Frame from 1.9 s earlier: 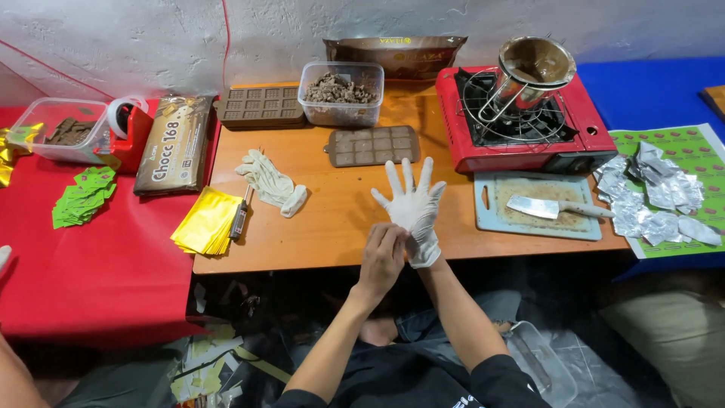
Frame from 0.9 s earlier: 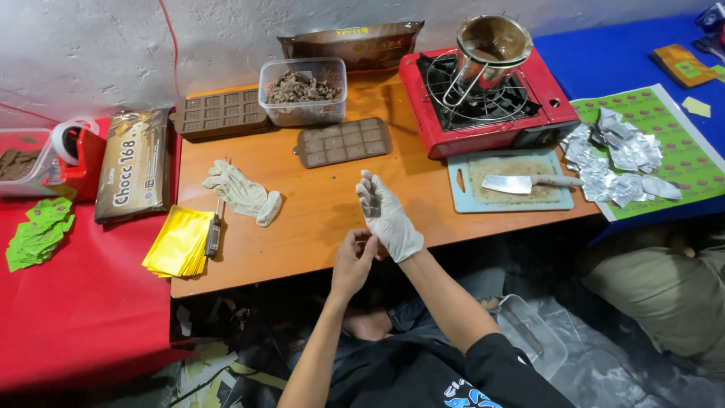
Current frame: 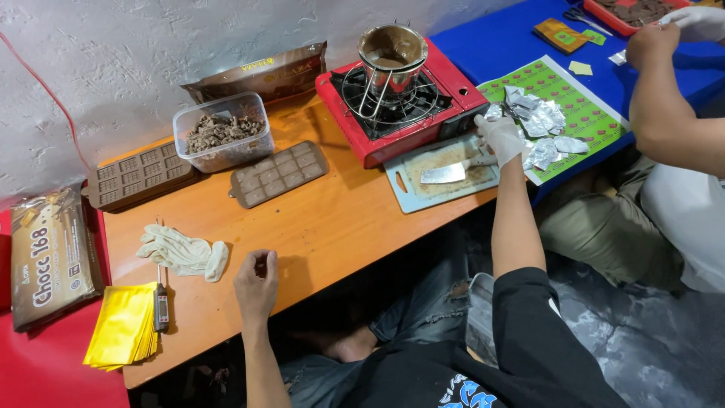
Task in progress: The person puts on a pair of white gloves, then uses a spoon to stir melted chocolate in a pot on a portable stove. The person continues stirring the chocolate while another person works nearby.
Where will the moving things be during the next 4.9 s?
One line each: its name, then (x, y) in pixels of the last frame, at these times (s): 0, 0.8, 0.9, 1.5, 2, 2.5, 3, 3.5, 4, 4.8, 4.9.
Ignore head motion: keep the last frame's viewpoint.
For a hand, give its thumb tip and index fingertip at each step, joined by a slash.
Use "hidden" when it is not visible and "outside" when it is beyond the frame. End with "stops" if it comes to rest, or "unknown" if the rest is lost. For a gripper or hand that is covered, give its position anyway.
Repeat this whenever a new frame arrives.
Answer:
right hand: (474, 121)/(483, 129) (468, 123)/(477, 121) (464, 126)/(478, 119) (466, 126)/(479, 114) (465, 132)/(480, 122) (467, 128)/(480, 127) stops

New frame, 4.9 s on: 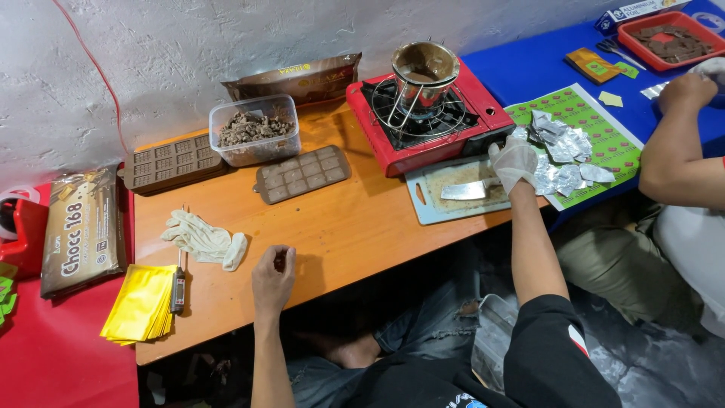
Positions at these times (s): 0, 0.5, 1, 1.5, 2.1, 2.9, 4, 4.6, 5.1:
white latex glove: (205, 239) (205, 239) (205, 239) (205, 239) (205, 239) (205, 239) (205, 239) (252, 243) (245, 208)
left hand: (292, 248)/(291, 255) (292, 248)/(292, 255) (293, 249)/(291, 255) (292, 249)/(291, 256) (290, 249)/(290, 256) (291, 248)/(290, 255) (253, 257)/(249, 253) (254, 245)/(248, 247) (213, 182)/(206, 183)
right hand: (493, 145)/(503, 147) (494, 144)/(505, 147) (495, 144)/(504, 147) (494, 145)/(507, 144) (493, 144)/(508, 142) (493, 145)/(507, 143) (392, 226)/(396, 219) (296, 238)/(289, 222) (238, 187)/(237, 188)

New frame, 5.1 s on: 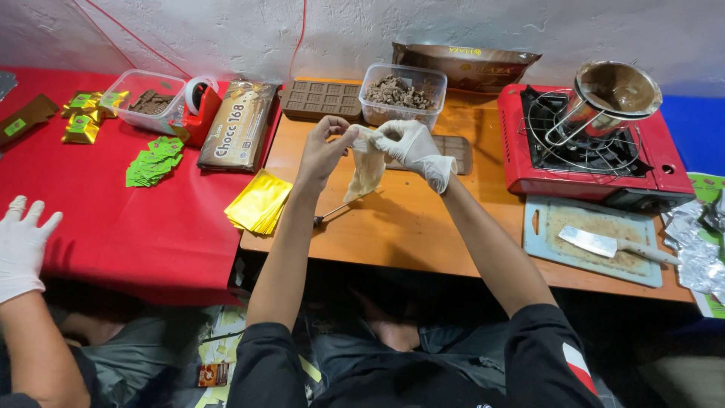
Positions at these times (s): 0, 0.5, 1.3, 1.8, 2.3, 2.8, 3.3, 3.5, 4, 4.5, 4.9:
digital probe thermometer: (325, 218) (334, 202) (320, 180) (305, 214) stops
white latex glove: (365, 162) (393, 158) (397, 158) (396, 152) (404, 193) (407, 218) (407, 216) (406, 213) (404, 216) (398, 223) (396, 232)
left hand: (355, 129)/(348, 126) (331, 206)/(333, 200) (331, 177)/(325, 168) (388, 116)/(387, 119) (397, 228)/(393, 219) (410, 270)/(398, 267) (402, 272)/(404, 261) (403, 266)/(406, 256) (408, 249)/(402, 236) (386, 241)/(388, 238) (375, 226)/(393, 211)
right hand: (373, 141)/(371, 141) (399, 131)/(395, 130) (405, 134)/(401, 132) (409, 120)/(409, 119) (418, 221)/(419, 214) (419, 264)/(420, 256) (410, 258)/(413, 254) (413, 251)/(414, 248) (412, 257)/(413, 259) (411, 258)/(407, 263) (412, 274)/(408, 273)

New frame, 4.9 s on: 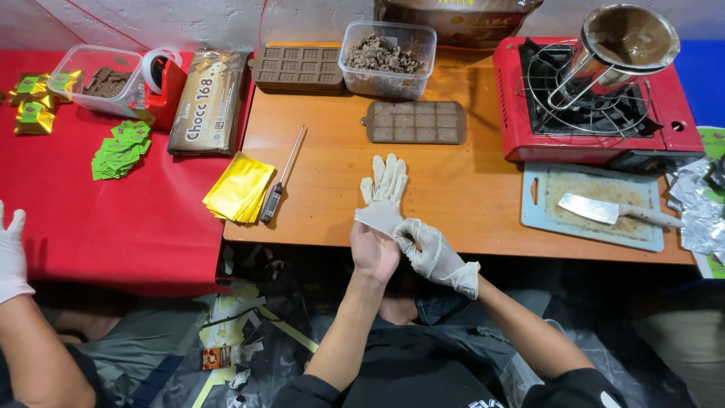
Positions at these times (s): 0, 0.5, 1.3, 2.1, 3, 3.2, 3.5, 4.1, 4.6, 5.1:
white latex glove: (383, 196) (367, 198) (364, 204) (365, 178) (393, 178) (388, 179) (368, 175) (337, 161) (340, 152) (349, 157)
left hand: (359, 191)/(378, 174) (352, 199)/(358, 195) (343, 181)/(355, 168) (372, 167)/(375, 162) (394, 176)/(391, 176) (375, 166)/(388, 162) (349, 157)/(373, 144) (318, 137)/(326, 124) (309, 131)/(327, 120) (350, 141)/(353, 139)
right hand: (401, 237)/(396, 236) (391, 253)/(392, 257) (385, 254)/(387, 261) (395, 217)/(398, 213) (442, 175)/(438, 177) (434, 185)/(428, 189) (410, 209)/(404, 221) (387, 229)/(385, 237) (376, 235)/(373, 241) (380, 232)/(383, 234)

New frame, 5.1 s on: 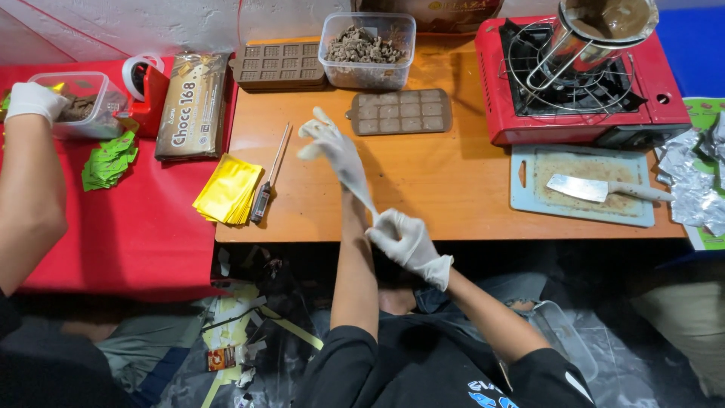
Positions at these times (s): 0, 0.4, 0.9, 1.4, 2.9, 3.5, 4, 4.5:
white latex glove: (339, 154) (375, 161) (370, 172) (371, 179) (354, 190) (353, 187) (348, 194) (351, 195)
left hand: (339, 137)/(342, 135) (373, 151)/(370, 140) (382, 159)/(377, 136) (386, 152)/(385, 132) (396, 160)/(328, 134) (349, 151)/(365, 141) (391, 159)/(335, 136) (398, 166)/(321, 139)
right hand: (374, 228)/(377, 230) (421, 173)/(418, 175) (401, 214)/(397, 194) (377, 224)/(375, 224) (387, 186)/(388, 185) (374, 216)/(375, 225) (386, 187)/(382, 177) (402, 167)/(402, 170)

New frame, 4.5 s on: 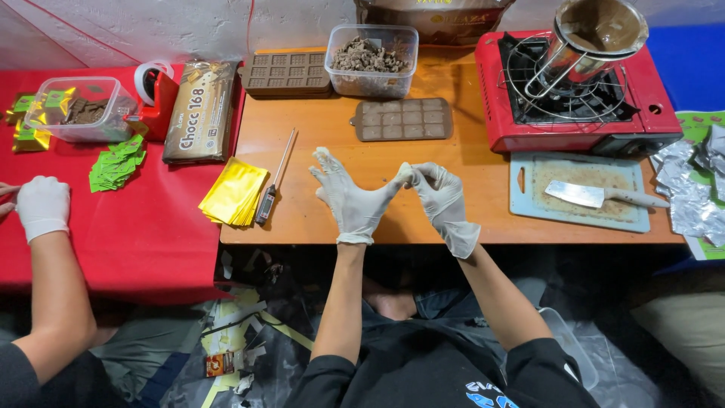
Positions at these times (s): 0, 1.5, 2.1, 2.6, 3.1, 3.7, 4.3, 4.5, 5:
white latex glove: (352, 202) (348, 201) (350, 203) (353, 206) (335, 200) (324, 190) (346, 202) (358, 206) (362, 213)
left hand: (399, 174)/(324, 148) (406, 187)/(325, 145) (305, 201)/(341, 142) (291, 205)/(329, 152) (289, 198)/(307, 141) (272, 185)/(300, 132) (287, 194)/(321, 129) (297, 201)/(338, 134) (309, 203)/(352, 138)
right hand: (402, 175)/(402, 178) (401, 188)/(404, 176) (410, 177)/(411, 155) (381, 198)/(381, 203) (368, 228)/(374, 240) (297, 201)/(310, 176) (390, 197)/(392, 189) (397, 171)/(398, 165) (386, 205)/(393, 201)

